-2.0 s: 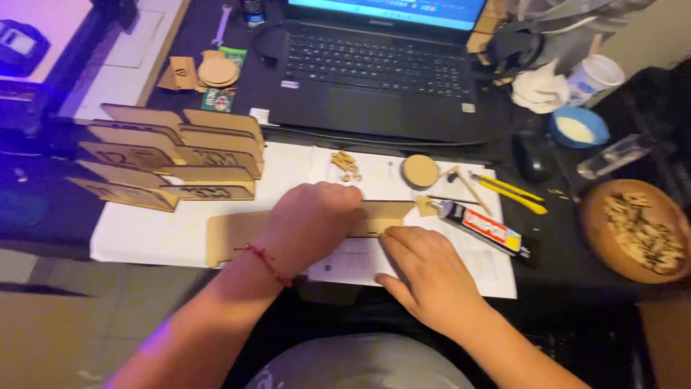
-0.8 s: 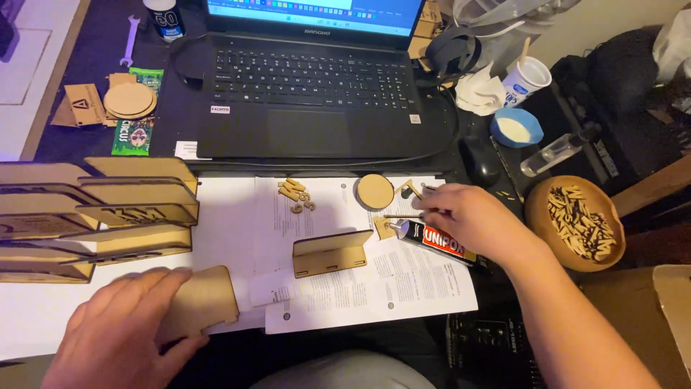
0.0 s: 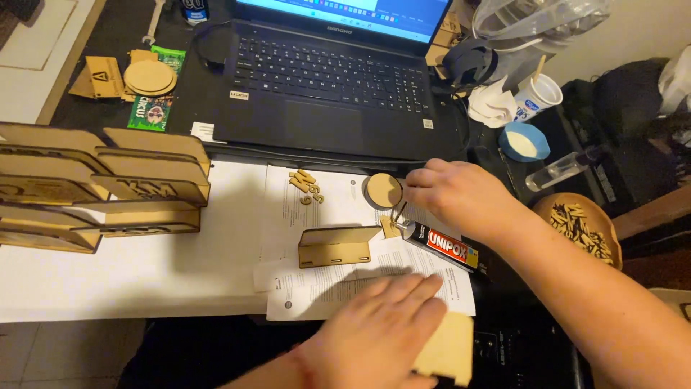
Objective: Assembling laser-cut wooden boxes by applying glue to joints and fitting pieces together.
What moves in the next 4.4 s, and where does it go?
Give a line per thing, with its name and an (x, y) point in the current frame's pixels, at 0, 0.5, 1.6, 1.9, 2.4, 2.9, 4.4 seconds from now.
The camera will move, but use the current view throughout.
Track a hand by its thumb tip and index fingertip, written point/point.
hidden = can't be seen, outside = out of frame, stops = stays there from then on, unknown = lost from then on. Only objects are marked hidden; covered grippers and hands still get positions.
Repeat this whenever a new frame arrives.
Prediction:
flat wooden panel with tabs: (441, 348) (452, 309) (342, 298) (351, 311) (356, 324) stops
wooden glue applicator stick: (402, 210) (398, 213) (454, 257) (436, 293) (423, 303) (436, 304) (414, 354)
left hand: (438, 377)/(435, 307) (441, 341)/(439, 282) (334, 290)/(333, 272) (346, 307)/(338, 285) (348, 323)/(339, 293) (352, 328)/(344, 299) (353, 320)/(349, 297)
right hand: (422, 203)/(409, 193) (415, 207)/(401, 199) (463, 272)/(451, 267) (448, 309)/(447, 293) (447, 317)/(438, 299) (460, 318)/(451, 299) (442, 364)/(433, 345)

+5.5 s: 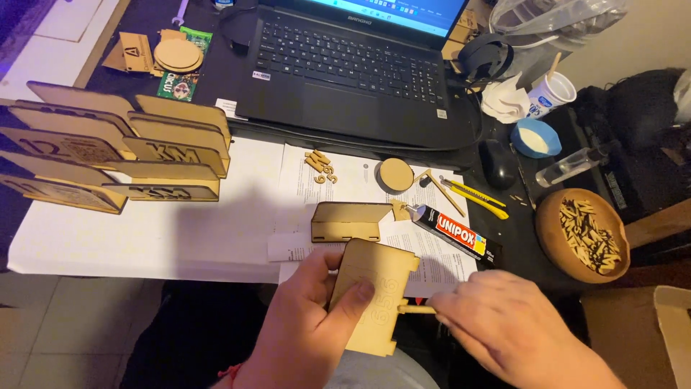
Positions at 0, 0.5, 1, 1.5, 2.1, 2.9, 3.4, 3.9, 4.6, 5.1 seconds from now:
flat wooden panel with tabs: (374, 296) (375, 301) (375, 302) (366, 301) (329, 293) (315, 293) (330, 288) (352, 271) (361, 275) (360, 277)
wooden glue applicator stick: (420, 310) (436, 274) (436, 283) (456, 224) (416, 210) (417, 208) (484, 209) (402, 328) (399, 325) (405, 323)
left hand: (370, 286)/(367, 266) (372, 294)/(368, 273) (369, 294)/(367, 272) (358, 293)/(357, 269) (321, 285)/(323, 268) (303, 284)/(306, 273) (322, 277)/(326, 262) (343, 263)/(344, 245) (351, 266)/(352, 248) (347, 269)/(349, 247)
right hand: (444, 323)/(435, 306) (464, 287)/(452, 271) (461, 294)/(452, 278) (477, 241)/(468, 227) (430, 222)/(431, 219) (425, 226)/(427, 218) (501, 225)/(482, 241) (419, 342)/(417, 328) (416, 342)/(417, 332) (422, 340)/(420, 324)

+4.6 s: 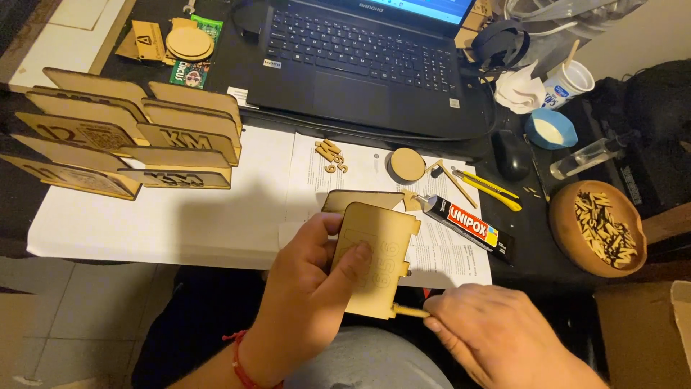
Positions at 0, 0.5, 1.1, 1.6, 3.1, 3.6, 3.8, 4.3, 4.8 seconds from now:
flat wooden panel with tabs: (375, 259) (373, 262) (372, 265) (371, 267) (369, 294) (330, 254) (322, 254) (317, 253) (314, 255)
wooden glue applicator stick: (411, 311) (418, 310) (409, 321) (412, 318) (488, 321) (451, 192) (432, 185) (421, 184) (418, 185)
left hand: (365, 250)/(365, 233) (361, 253)/(362, 232) (361, 255)/(361, 234) (360, 257)/(360, 233) (335, 300)/(349, 287) (320, 264)/(298, 246) (309, 264)/(286, 241) (305, 263)/(282, 237) (302, 266)/(278, 239)
right hand: (429, 328)/(429, 319) (435, 326)/(433, 311) (427, 335)/(425, 321) (429, 334)/(428, 316) (495, 332)/(468, 331) (462, 203)/(458, 200) (447, 192)/(447, 198) (452, 190)/(439, 188) (438, 189)/(434, 189)

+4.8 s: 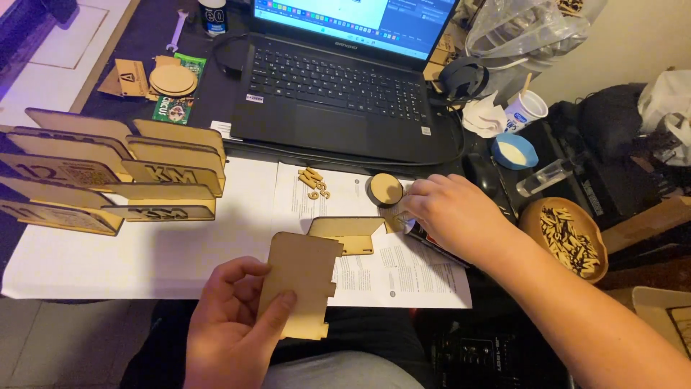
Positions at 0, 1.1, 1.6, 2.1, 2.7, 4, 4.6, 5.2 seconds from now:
flat wooden panel with tabs: (300, 285) (359, 305) (402, 364) outside outside outside outside outside
wooden glue applicator stick: (397, 211) (437, 327) (458, 377) outside outside outside outside outside
left hand: (289, 297)/(264, 271) (351, 297)/(348, 265) (396, 363)/(383, 303) outside outside outside/(380, 377) outside outside
right hand: (415, 214)/(412, 214) (458, 339)/(447, 323) outside/(481, 382) outside outside outside outside outside

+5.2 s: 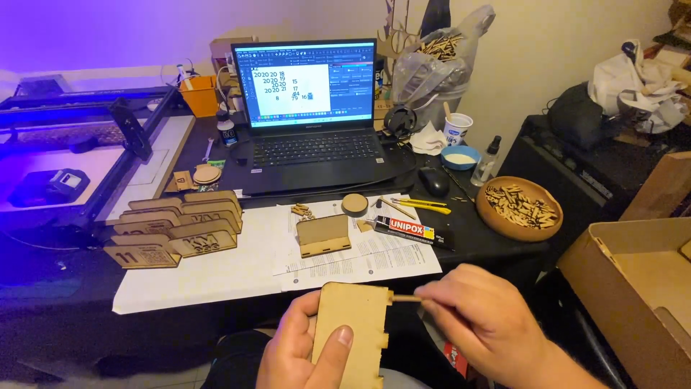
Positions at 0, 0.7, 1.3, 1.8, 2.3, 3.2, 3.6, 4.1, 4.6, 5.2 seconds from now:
flat wooden panel with tabs: (352, 336) (353, 336) (352, 338) (344, 325) (345, 327) (348, 325) (346, 317) (345, 315) (299, 302) (285, 309)
wooden glue applicator stick: (406, 298) (409, 295) (410, 307) (387, 366) (391, 370) (396, 373) (398, 358) (394, 366) (382, 206) (375, 214)
left hand: (346, 329)/(340, 297) (346, 330)/(342, 300) (343, 327)/(341, 299) (336, 318)/(330, 289) (337, 324)/(333, 292) (341, 318)/(338, 291) (338, 306)/(334, 286) (337, 304)/(331, 286) (290, 296)/(286, 280) (275, 304)/(273, 285)
right hand: (428, 305)/(418, 292) (430, 311)/(421, 294) (437, 318)/(429, 304) (414, 378)/(403, 360) (409, 380)/(403, 366) (408, 370)/(412, 383) (412, 359)/(418, 379) (406, 363)/(411, 379) (390, 204)/(387, 205) (368, 205)/(371, 211)

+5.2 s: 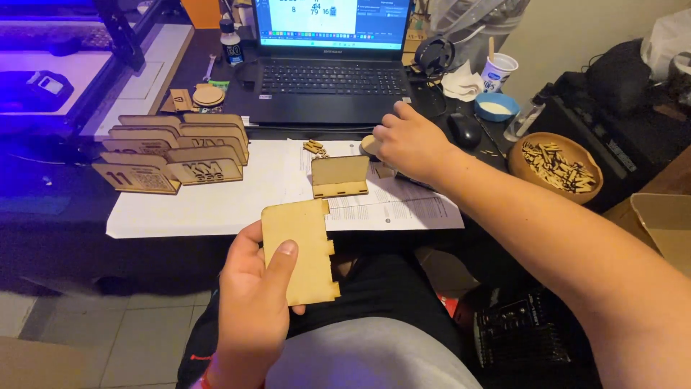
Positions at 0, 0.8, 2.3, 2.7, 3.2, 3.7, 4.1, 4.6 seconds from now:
flat wooden panel with tabs: (298, 252) (299, 257) (340, 265) (344, 268) (347, 274) (353, 282) (355, 287) (356, 292)
wooden glue applicator stick: (400, 158) (387, 169) (392, 307) (391, 320) (371, 336) (375, 324) (374, 330) (381, 308)
left hand: (288, 245)/(285, 224) (288, 249)/(284, 228) (330, 253)/(330, 234) (331, 252)/(333, 231) (328, 248)/(351, 234) (334, 254)/(355, 246) (339, 260)/(362, 253) (340, 264)/(362, 257)
right hand: (391, 148)/(393, 155) (402, 161)/(408, 172) (418, 316)/(405, 303) (425, 322)/(407, 310) (397, 336)/(384, 325) (397, 324)/(386, 316) (399, 332)/(387, 321) (399, 317)/(386, 308)

